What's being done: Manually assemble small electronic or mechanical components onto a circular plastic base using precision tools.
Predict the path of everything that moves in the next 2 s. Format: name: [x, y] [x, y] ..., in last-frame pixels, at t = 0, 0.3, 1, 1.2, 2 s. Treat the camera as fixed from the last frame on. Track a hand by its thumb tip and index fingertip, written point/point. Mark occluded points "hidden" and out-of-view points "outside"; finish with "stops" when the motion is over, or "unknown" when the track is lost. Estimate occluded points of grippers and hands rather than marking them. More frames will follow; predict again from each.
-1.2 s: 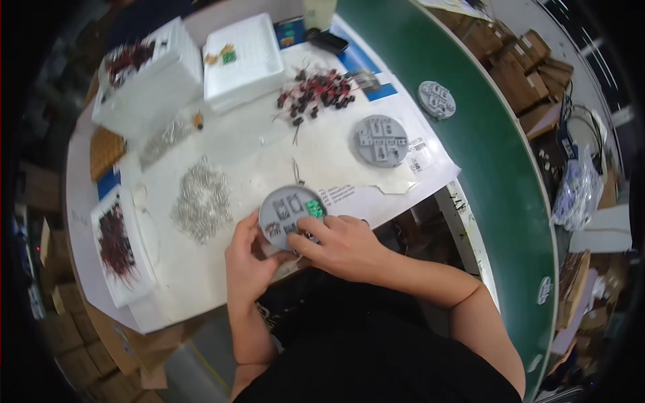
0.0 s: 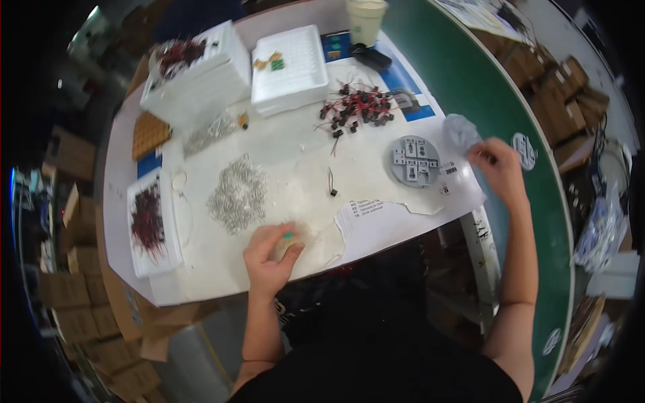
gray circular plastic base: [461, 134] [316, 233] [319, 233] [309, 223] [316, 225]
metal tweezers: hidden [349, 233] [313, 167] [303, 149] [311, 165]
left hand: [302, 243]/[287, 223] [324, 258]/[297, 216] [332, 260]/[306, 212] [327, 251]/[292, 205] [328, 253]/[292, 205]
right hand: [467, 164]/[469, 157] [361, 229]/[351, 220] [286, 184]/[284, 180] [302, 171]/[300, 168] [317, 195]/[320, 187]

